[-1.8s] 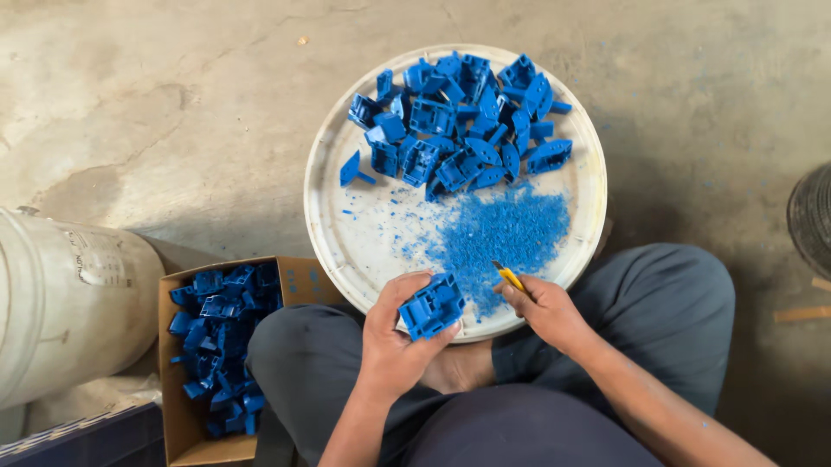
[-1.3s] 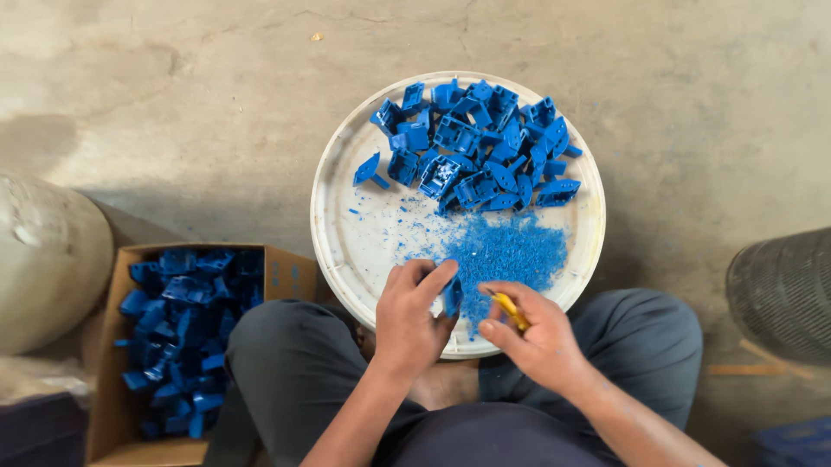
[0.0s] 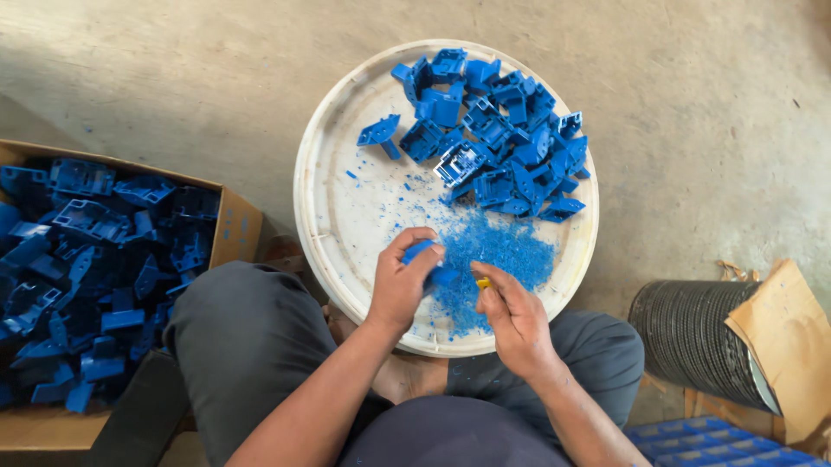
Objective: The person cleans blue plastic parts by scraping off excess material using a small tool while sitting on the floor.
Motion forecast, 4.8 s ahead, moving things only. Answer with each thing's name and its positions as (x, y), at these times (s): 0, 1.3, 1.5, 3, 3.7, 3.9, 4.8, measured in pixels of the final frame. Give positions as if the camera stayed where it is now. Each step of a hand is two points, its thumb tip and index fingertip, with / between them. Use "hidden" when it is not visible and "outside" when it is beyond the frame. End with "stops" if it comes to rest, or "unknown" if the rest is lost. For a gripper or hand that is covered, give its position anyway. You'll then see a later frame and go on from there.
yellow-handled knife: (482, 282) (443, 315) (470, 291) (480, 297) (468, 286) (483, 294) (420, 237)
blue plastic part: (430, 263) (440, 278) (436, 268) (437, 273) (438, 290) (447, 296) (248, 215)
left hand: (438, 252)/(439, 241) (427, 246)/(435, 248) (435, 257)/(433, 239) (443, 266)/(440, 247) (440, 259)/(449, 254) (448, 263)/(457, 262) (486, 234)/(491, 239)
right hand: (485, 291)/(475, 267) (455, 318)/(451, 310) (479, 297)/(471, 289) (457, 300)/(464, 289) (473, 294)/(465, 283) (458, 309)/(470, 288) (409, 258)/(401, 195)

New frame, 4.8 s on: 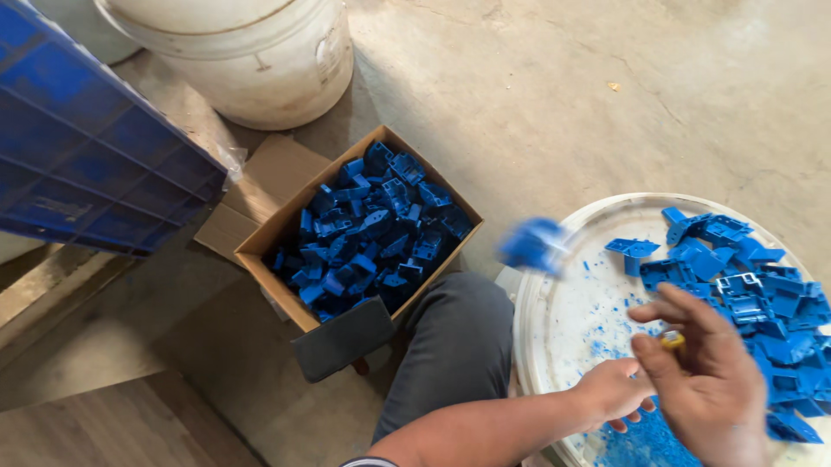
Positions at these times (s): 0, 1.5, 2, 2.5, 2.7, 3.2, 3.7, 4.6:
yellow-handled knife: (670, 341) (655, 426) (670, 420) (655, 420) (646, 420) (681, 428) (624, 403) (627, 417)
blue plastic part: (632, 252) (629, 399) (631, 391) (648, 403) (634, 400) (622, 370) (606, 391) (604, 404)
left hand: (657, 382)/(651, 390) (637, 372)/(628, 377) (609, 370)/(622, 375) (631, 389)/(632, 391) (620, 381)/(623, 386) (605, 355)/(612, 357) (617, 356)/(617, 356) (618, 373)/(617, 368)
right hand: (648, 350)/(673, 303) (629, 423)/(642, 406) (670, 424)/(660, 400) (639, 411)/(647, 409) (636, 416)/(643, 412) (668, 421)/(665, 404) (621, 415)/(625, 400) (578, 420)/(617, 414)

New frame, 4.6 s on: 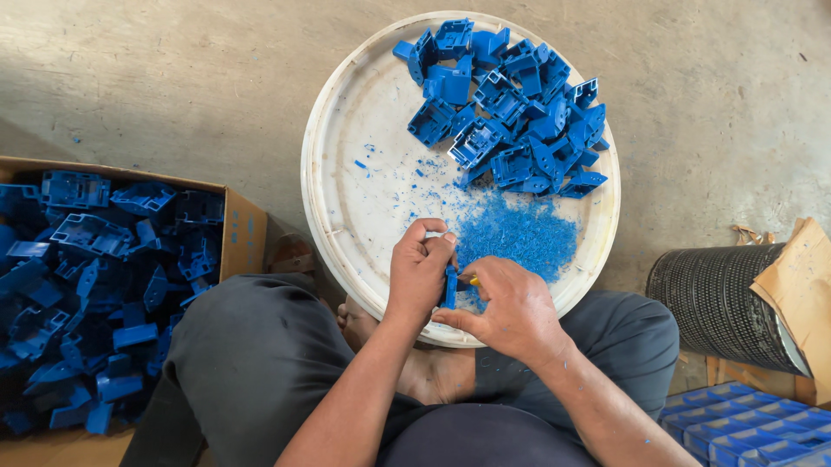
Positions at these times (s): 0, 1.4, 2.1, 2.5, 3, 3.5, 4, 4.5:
yellow-handled knife: (473, 282) (466, 287) (465, 293) (465, 291) (465, 288) (464, 291) (464, 295) (463, 302)
right hand: (435, 324)/(466, 283) (435, 320)/(469, 288) (430, 320)/(470, 297) (432, 318)/(471, 298) (430, 318)/(469, 295) (432, 317)/(470, 300) (432, 316)/(468, 302) (429, 314)/(472, 314)

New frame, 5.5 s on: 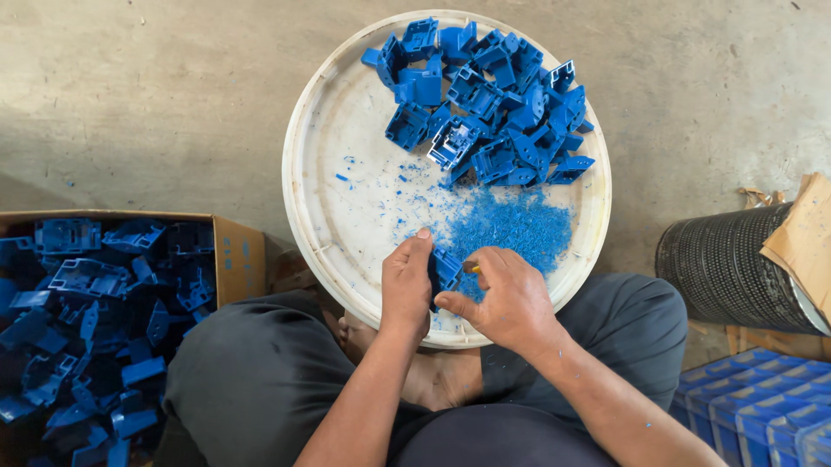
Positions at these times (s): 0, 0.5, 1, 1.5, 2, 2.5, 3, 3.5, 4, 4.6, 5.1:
yellow-handled knife: (475, 270) (471, 272) (471, 275) (470, 278) (474, 289) (476, 268) (470, 276) (466, 285) (455, 287) (457, 287) (493, 251)
blue plastic part: (445, 269) (447, 268) (453, 269) (453, 269) (452, 267) (449, 251) (445, 247) (439, 278) (444, 277) stops
left hand: (423, 233)/(432, 262) (425, 230)/(437, 260) (431, 232)/(441, 263) (433, 229)/(441, 263) (433, 229)/(437, 261) (437, 252)/(441, 250) (443, 256)/(444, 254) (424, 233)/(438, 252) (434, 236)/(438, 257) stops
right hand: (434, 306)/(468, 271) (431, 314)/(473, 278) (434, 311)/(476, 282) (433, 312)/(478, 285) (444, 296)/(472, 299) (442, 285)/(471, 277) (443, 278)/(473, 291) (476, 279)/(465, 287) (458, 294)/(456, 282) (453, 294)/(456, 277) (496, 257)/(483, 241)

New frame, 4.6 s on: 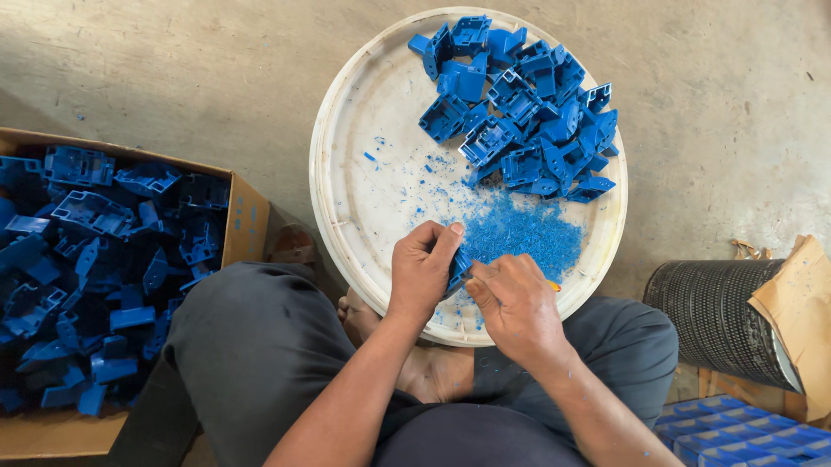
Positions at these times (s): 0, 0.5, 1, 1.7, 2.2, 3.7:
yellow-handled knife: (470, 278) (508, 250) (494, 272) (483, 278) (477, 290) (458, 274)
blue plastic part: (458, 266) (460, 270) (463, 272) (463, 279) (460, 278) (439, 263)
left hand: (457, 227)/(455, 252) (455, 222)/(460, 251) (467, 230)/(463, 254) (475, 236)/(466, 260) (470, 237)/(459, 262) (445, 217)/(435, 244)
right hand: (466, 284)/(470, 268) (511, 255)/(499, 239) (454, 305)/(483, 270) (444, 321)/(484, 285) (443, 313)/(482, 297) (423, 301)/(466, 283)

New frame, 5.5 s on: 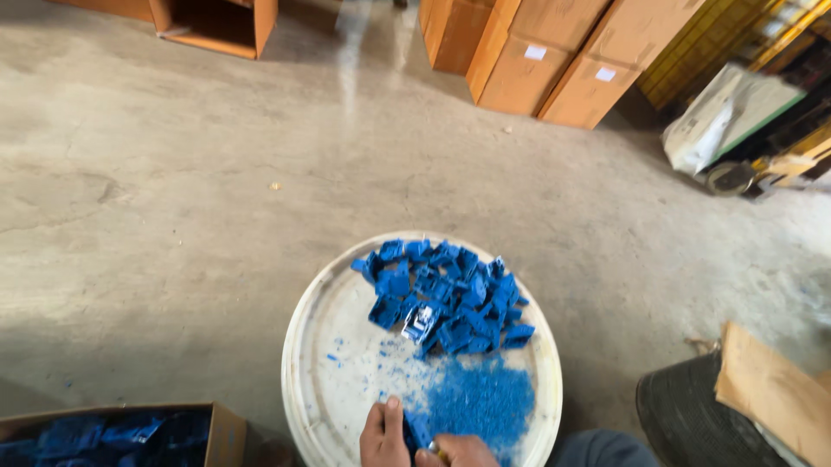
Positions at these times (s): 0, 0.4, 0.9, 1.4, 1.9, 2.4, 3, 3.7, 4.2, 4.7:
left hand: (394, 397)/(400, 420) (381, 386)/(392, 410) (392, 390)/(396, 410) (394, 395)/(398, 413) (395, 396)/(398, 413) (396, 396)/(399, 415) (401, 396)/(409, 420) (396, 395)/(401, 420) (403, 396)/(399, 413) (406, 396)/(401, 413)
right hand: (422, 460)/(442, 461) (410, 455)/(435, 447) (411, 455)/(436, 444) (412, 449)/(443, 452) (413, 450)/(444, 461) (413, 453)/(444, 456) (439, 411)/(449, 410) (432, 456)/(445, 455) outside/(428, 438) (412, 464)/(430, 435)

